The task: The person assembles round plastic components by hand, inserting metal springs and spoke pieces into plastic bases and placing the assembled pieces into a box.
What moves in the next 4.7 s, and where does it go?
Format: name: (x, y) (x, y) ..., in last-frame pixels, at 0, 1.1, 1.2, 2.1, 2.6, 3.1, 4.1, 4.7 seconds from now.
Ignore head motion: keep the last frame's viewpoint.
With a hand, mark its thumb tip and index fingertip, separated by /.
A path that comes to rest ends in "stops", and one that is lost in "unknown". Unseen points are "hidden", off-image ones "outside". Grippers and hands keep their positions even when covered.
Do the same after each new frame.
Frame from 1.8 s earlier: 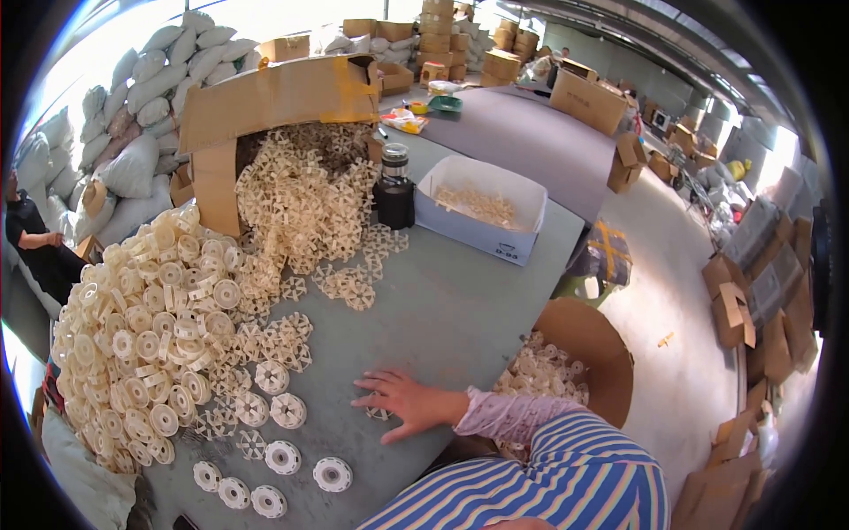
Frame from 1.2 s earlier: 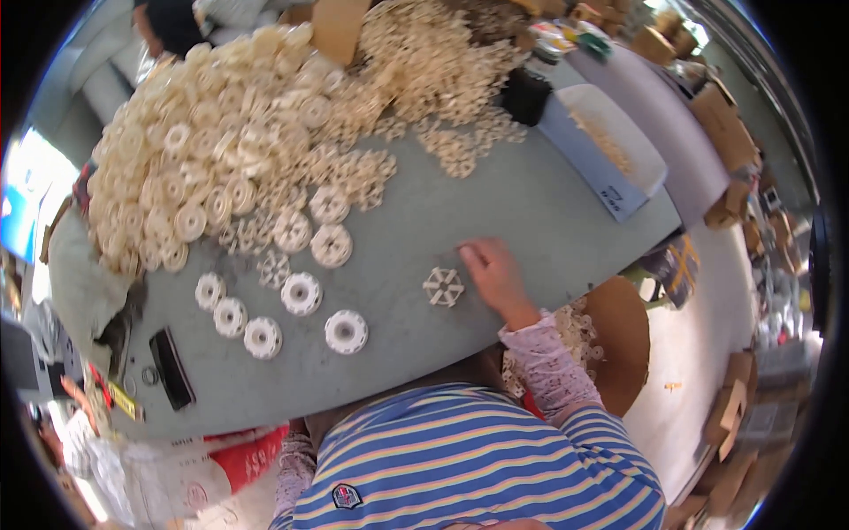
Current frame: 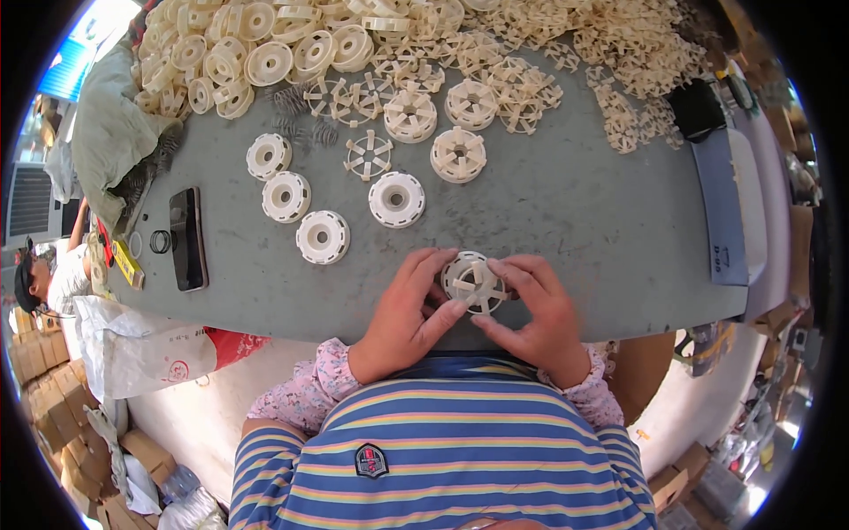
white round plastic base: (470, 282) (675, 227) stops
white round plastic base: (397, 200) (403, 205) (400, 212) (412, 213) (441, 229) (472, 272) hidden (476, 273)
assembled spoked plastic wheel: (458, 155) (461, 158) (475, 198) (663, 190) stops
plastic spoke piece: hidden hidden hidden hidden hidden hidden (611, 199) (500, 273)
stack of plastic spoke pieces: hidden hidden hidden (541, 130) (564, 167) (553, 186) stops
left hand: (464, 313)/(454, 253) (415, 233)/(391, 185) (411, 240)/(387, 194) (425, 241)/(405, 194) (447, 259)/(441, 200) (468, 308)/(483, 251) unknown
right hand: (481, 318)/(493, 263) (450, 180)/(467, 134) (469, 223)/(476, 170) (538, 165)/(543, 119) (559, 156)/(570, 123) (560, 261)/(578, 229) (594, 209)/(617, 179) (496, 310)/(508, 250)

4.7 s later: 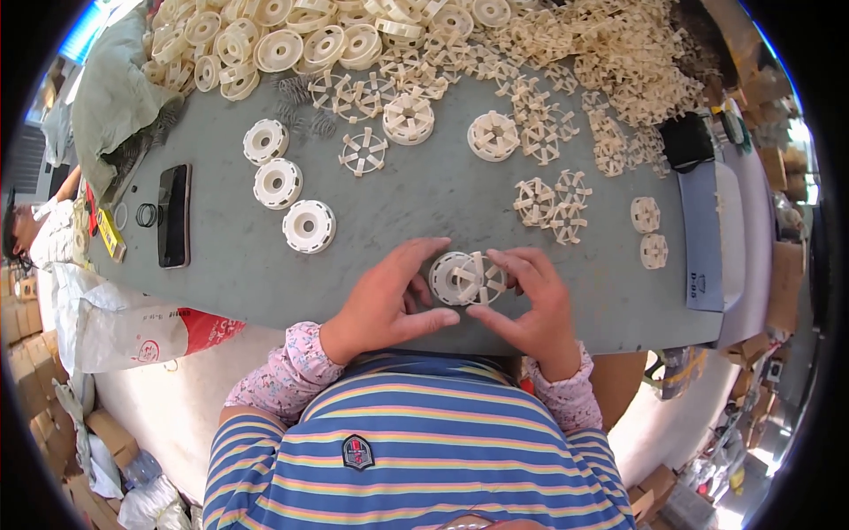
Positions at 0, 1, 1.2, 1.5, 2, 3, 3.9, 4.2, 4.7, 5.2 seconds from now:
white round plastic base: (454, 278) (625, 238) stops
white round plastic base: (309, 227) (309, 227) (309, 227) (309, 227) (330, 234) (435, 271) (446, 275) (447, 279) (447, 279) (456, 284)
assembled spoked plastic wheel: (409, 119) (409, 119) (434, 143) (470, 167) stops
plastic spoke piece: hidden (577, 199) (573, 230) (568, 243) (527, 247) (518, 238) (530, 241) (530, 241) (530, 241) (522, 254)
metal coil spring: hidden hidden hidden hidden hidden hidden (524, 287) (469, 293) (452, 277) (453, 284)
left hand: (448, 318)/(447, 244) (408, 150)/(389, 97) (431, 171)/(420, 116) (431, 203)/(431, 153) (341, 262)/(313, 217) (294, 140)/(309, 125) (441, 313)/(452, 251) (445, 310)/(456, 253) (443, 307)/(459, 253) (446, 305)/(459, 268)
right hand: (471, 315)/(489, 257) (555, 239)/(588, 202) (558, 238)/(575, 221) (585, 250)/(588, 241) (521, 263)/(546, 223) (499, 262)/(523, 221) (525, 303)/(531, 275) (473, 304)/(479, 288) (458, 297)/(460, 281) (515, 278)/(538, 233)

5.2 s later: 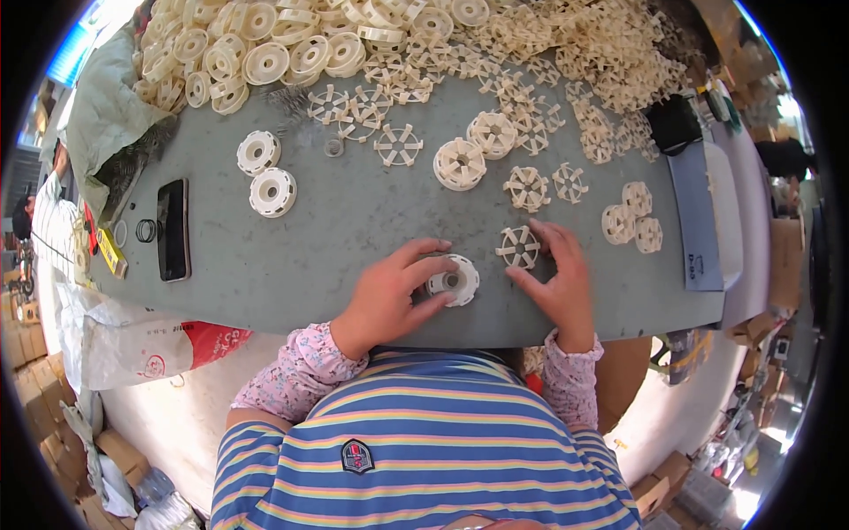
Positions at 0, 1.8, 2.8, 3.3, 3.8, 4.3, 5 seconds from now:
white round plastic base: (647, 235) (647, 235) (647, 235) (647, 235) (647, 235) (653, 224) (677, 302)
white round plastic base: (618, 223) (618, 223) (618, 223) (618, 223) (618, 223) (618, 223) (596, 224)
white round plastic base: (454, 280) (455, 281) (656, 226) (656, 226) (656, 226) (654, 217) (663, 289)
white round plastic base: (272, 192) (272, 192) (273, 190) (296, 193) (296, 192) (341, 224) (341, 224)
assembled spoked plastic wheel: (459, 164) (459, 164) (457, 164) (442, 182) (608, 215) (608, 215) (594, 216)
assembled spoked plastic wheel: (491, 134) (491, 134) (491, 134) (491, 134) (441, 124) (651, 208) (644, 272)
plastic spoke piece: (517, 246) (458, 279) hidden hidden hidden hidden hidden
left hand: (446, 301)/(455, 264) (439, 294)/(450, 248) (291, 206)/(250, 180) (312, 214)/(280, 178) (303, 211)/(274, 174) (375, 225)/(361, 190) (580, 232)/(596, 197)
right hand: (512, 270)/(532, 225) (453, 309)/(471, 256) (453, 186)/(472, 141) (440, 206)/(445, 157) (426, 150)/(451, 93) (631, 218)/(674, 209) (666, 298)/(679, 287)

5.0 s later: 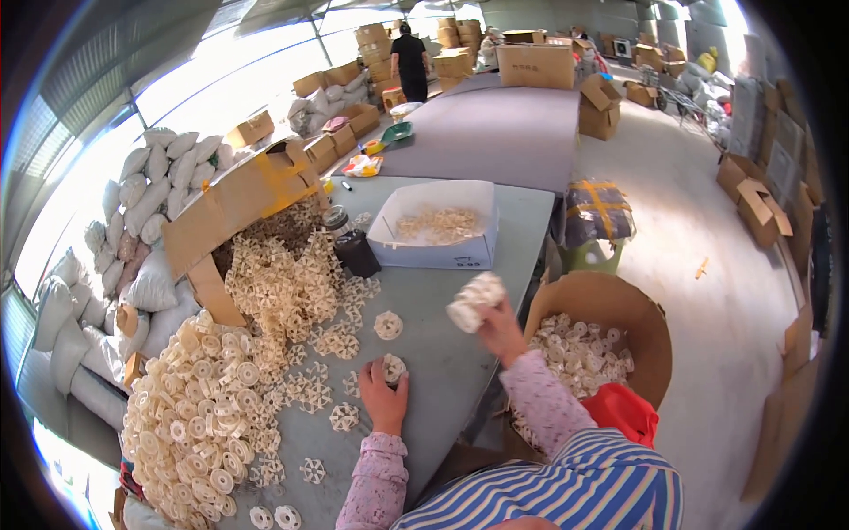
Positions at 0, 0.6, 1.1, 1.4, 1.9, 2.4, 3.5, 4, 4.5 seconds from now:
white round plastic base: (391, 371) (410, 369) hidden hidden hidden hidden hidden hidden hidden
white round plastic base: (287, 517) (287, 517) (287, 517) (287, 517) (287, 517) (310, 476) hidden (332, 453) (332, 453)
white round plastic base: hidden hidden hidden hidden hidden hidden (324, 462) (388, 456) (385, 458)
assembled spoked plastic wheel: (391, 366) (409, 365) hidden hidden hidden hidden hidden hidden hidden
left hand: (405, 377)/(381, 359) (420, 381)/(402, 358) (510, 442)/(499, 400) (384, 459)/(351, 440) (291, 467)/(264, 466) (262, 469)/(242, 469) (301, 498)/(274, 491) (359, 493)/(339, 481) (331, 501)/(324, 497)
right hand: (476, 306)/(482, 278) (587, 388)/(589, 391) (531, 412)/(527, 402) (574, 375)/(578, 365) (365, 432)/(346, 418) (347, 484)/(325, 477) (321, 471)/(297, 459) (387, 451)/(364, 461) (320, 403)/(311, 397)

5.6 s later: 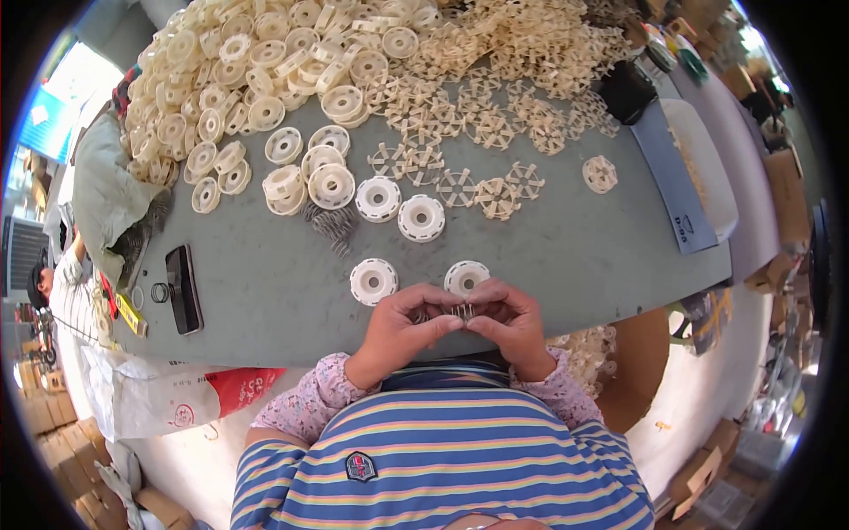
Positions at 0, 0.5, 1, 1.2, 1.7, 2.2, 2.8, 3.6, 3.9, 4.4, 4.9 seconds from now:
white round plastic base: (467, 278) (469, 284) (475, 293) (475, 294) (473, 294) (473, 294) (473, 294) (474, 296) (475, 296) (473, 295) (468, 293)
stack of plastic spoke pieces: (497, 197) (497, 197) (505, 210) (510, 229) (497, 259) (621, 191) hidden hidden hidden hidden hidden
plastic spoke piece: (524, 182) (524, 182) (524, 182) (524, 182) (524, 182) (524, 182) (522, 183) (545, 255) (543, 254) (541, 252) (475, 293)
plastic spoke piece: hidden hidden hidden hidden hidden (481, 256) (467, 228) stops
metal coil spring: (462, 313) (474, 280) (473, 291) (473, 291) (473, 291) (473, 291) (473, 291) (476, 298) (477, 297) (476, 297) hidden
left hand: (455, 324)/(457, 303) (469, 319)/(462, 261) (473, 324)/(478, 265) (472, 326)/(478, 270) (489, 273)/(488, 248) (463, 257)/(465, 251) (453, 253)/(446, 221) (475, 316)/(482, 288) (477, 315)/(484, 292) (475, 315)/(484, 288) (472, 313)/(469, 274)
right hand: (471, 321)/(471, 297) (478, 292)/(480, 268) (503, 238)/(511, 181) (516, 254)/(514, 199) (490, 292)/(499, 231) (631, 192)/(624, 179) (516, 198)/(524, 169) (549, 278)/(555, 237) (548, 277)/(555, 238) (546, 273)/(554, 235) (495, 322)/(482, 277)

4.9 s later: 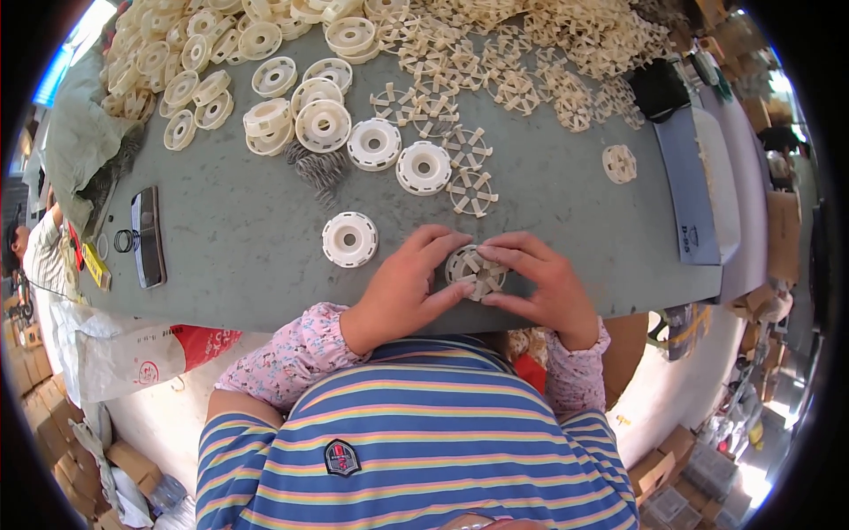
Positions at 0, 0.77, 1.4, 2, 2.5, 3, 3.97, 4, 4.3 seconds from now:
white round plastic base: (423, 168) (434, 174) (452, 264) (446, 261) (456, 263) (457, 263) (577, 173) stops
white round plastic base: (475, 272) (599, 207) stops
white round plastic base: (349, 240) (349, 240) (349, 240) (349, 240) (349, 240) (349, 240) (338, 254) (338, 254) (377, 265)
plastic spoke piece: (472, 192) (473, 193) (508, 251) (514, 258) (517, 263) (510, 262) hidden hidden hidden
plastic spoke piece: hidden hidden (467, 148) (467, 148) (467, 148) (467, 148) (467, 148) (467, 148) (469, 180)
metal coil spring: hidden hidden (430, 279) (456, 262) (458, 263) (458, 263) hidden hidden hidden
left hand: (467, 289)/(468, 244) (433, 212)/(427, 154) (401, 242)/(463, 219) (441, 299)/(448, 234) (454, 297)/(462, 244) (455, 283)/(459, 244) (389, 277)/(365, 223) (379, 273)/(348, 218) (400, 264)/(383, 209)
right hand: (490, 301)/(483, 251) (484, 227)/(488, 203) (473, 299)/(488, 259) (461, 277)/(463, 255) (516, 287)/(527, 240) (512, 286)/(526, 237) (525, 205)/(549, 163) (515, 194)/(539, 151) (482, 196)/(481, 175)

